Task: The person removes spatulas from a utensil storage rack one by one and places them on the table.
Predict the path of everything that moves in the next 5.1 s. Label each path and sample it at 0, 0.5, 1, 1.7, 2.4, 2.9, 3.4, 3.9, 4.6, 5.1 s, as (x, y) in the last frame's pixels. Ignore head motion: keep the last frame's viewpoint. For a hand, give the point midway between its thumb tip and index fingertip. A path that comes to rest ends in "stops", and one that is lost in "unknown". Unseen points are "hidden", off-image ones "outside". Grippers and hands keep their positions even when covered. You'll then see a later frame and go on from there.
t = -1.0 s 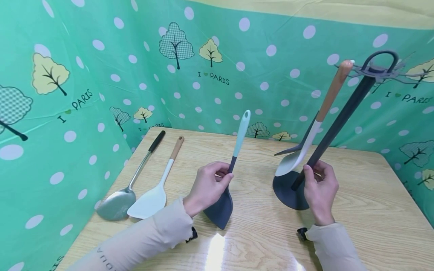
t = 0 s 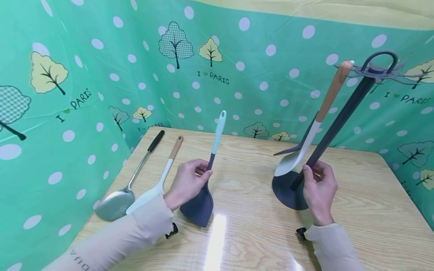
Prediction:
dark spatula with light blue handle: (209, 169) (201, 168) (196, 168) (194, 170) (193, 174) (193, 175) (192, 176) stops
left hand: (209, 171) (201, 168) (195, 167) (194, 163) (193, 169) (192, 171) (192, 174) (191, 176) (189, 177) (186, 177)

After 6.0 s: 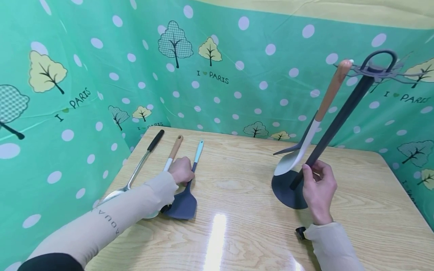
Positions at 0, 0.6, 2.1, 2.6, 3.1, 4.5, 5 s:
left hand: (186, 177) (187, 177) (212, 152) (238, 146) (263, 148) (305, 139) (311, 136)

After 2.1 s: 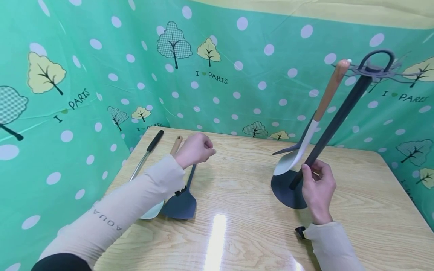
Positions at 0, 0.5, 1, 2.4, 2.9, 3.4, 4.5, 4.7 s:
left hand: (211, 152) (237, 146) (262, 148) (304, 139) (310, 136) (310, 138) (306, 144) (304, 144)

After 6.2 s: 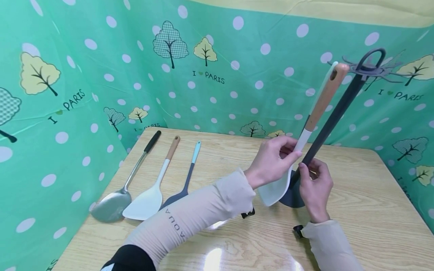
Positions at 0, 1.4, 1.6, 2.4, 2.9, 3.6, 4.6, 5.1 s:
white spatula with wooden handle: (303, 138) (288, 137) (284, 138) (270, 146) (257, 150) (240, 158) (224, 168) (219, 170)
left hand: (301, 151) (288, 148) (283, 149) (270, 154) (257, 156) (242, 160) (224, 168) (219, 168)

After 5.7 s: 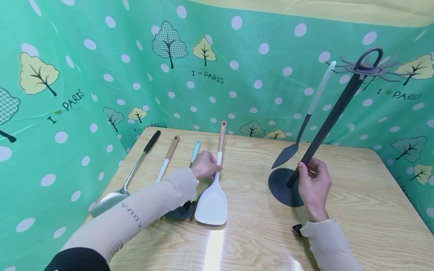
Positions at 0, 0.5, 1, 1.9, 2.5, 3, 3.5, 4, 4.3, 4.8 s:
white spatula with wooden handle: (218, 172) (217, 175) (217, 176) (217, 178) (217, 179) stops
left hand: (217, 170) (216, 172) (216, 173) (215, 176) (214, 177) stops

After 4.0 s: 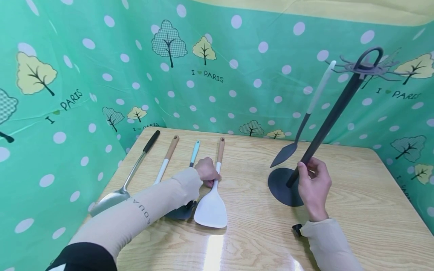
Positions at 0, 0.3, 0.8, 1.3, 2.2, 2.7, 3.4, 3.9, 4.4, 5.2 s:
left hand: (214, 179) (214, 179) (214, 179) (214, 179) (213, 178) (218, 171) (239, 164) (265, 153) (285, 140) (304, 123)

